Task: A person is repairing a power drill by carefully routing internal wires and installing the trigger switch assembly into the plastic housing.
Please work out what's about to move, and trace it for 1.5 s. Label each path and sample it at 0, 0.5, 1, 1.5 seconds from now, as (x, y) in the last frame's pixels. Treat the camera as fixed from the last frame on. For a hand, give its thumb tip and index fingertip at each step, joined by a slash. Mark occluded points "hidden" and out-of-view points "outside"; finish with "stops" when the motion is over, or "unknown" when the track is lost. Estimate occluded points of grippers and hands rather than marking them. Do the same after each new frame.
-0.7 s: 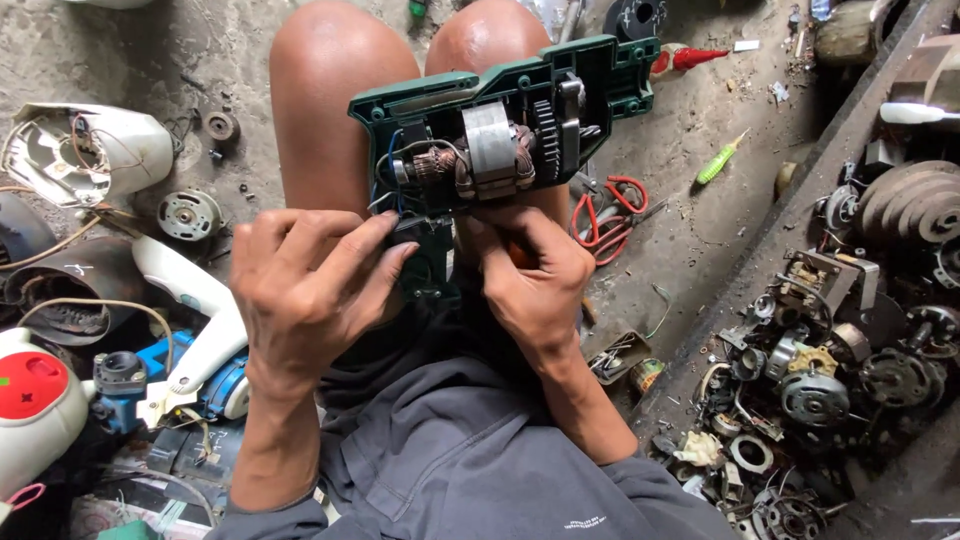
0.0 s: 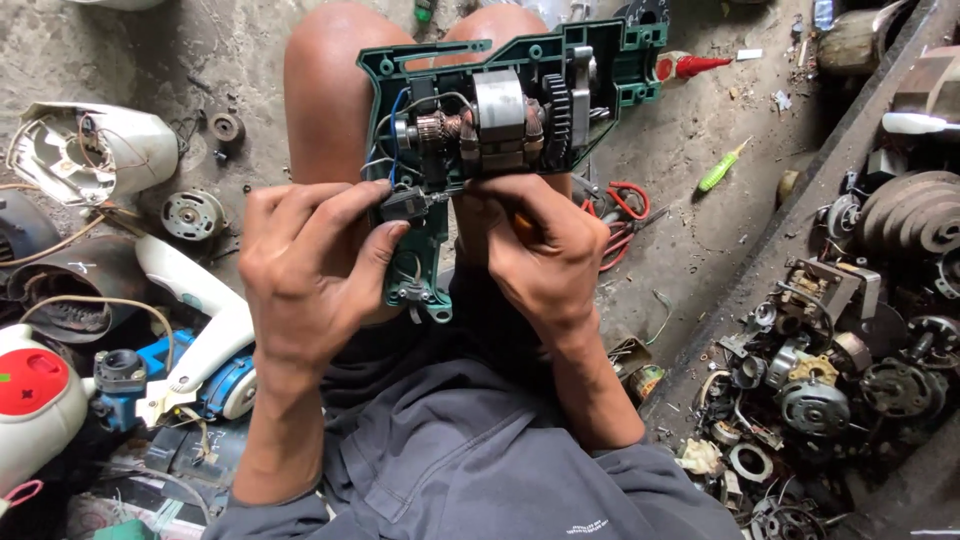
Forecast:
green power drill housing with motor: (492, 126) (491, 121) (502, 100) (496, 117)
black trigger switch assembly: (405, 206) (392, 199) (411, 172) hidden
left hand: (395, 227)/(382, 186) (355, 231)/(371, 177) (401, 167)/(365, 150) (400, 189)/(361, 166)
right hand: (481, 206)/(481, 189) (480, 224)/(473, 188) (469, 195)/(484, 160) (493, 203)/(491, 200)

